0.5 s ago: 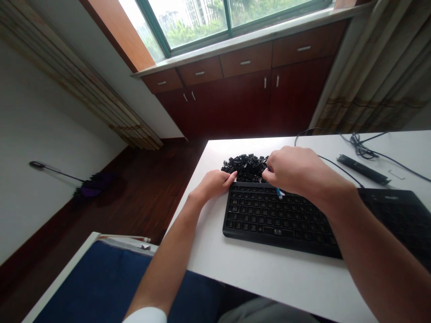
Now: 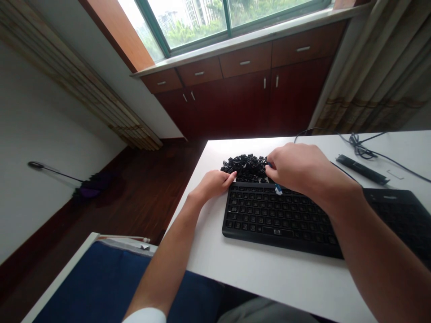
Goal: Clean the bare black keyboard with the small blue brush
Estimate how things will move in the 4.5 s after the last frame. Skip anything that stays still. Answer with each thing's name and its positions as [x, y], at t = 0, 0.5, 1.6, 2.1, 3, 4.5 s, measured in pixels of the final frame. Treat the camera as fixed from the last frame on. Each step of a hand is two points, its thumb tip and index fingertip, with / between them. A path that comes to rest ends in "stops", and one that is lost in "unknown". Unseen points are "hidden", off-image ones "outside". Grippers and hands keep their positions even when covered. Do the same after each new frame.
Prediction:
small blue brush: [277, 188] [258, 184] [290, 187] [273, 184] [283, 197] hidden
right hand: [270, 167]/[274, 170] [258, 166]/[269, 175] [287, 168]/[295, 171] [273, 168]/[285, 175] [271, 179]/[281, 186] [248, 181]/[261, 187]

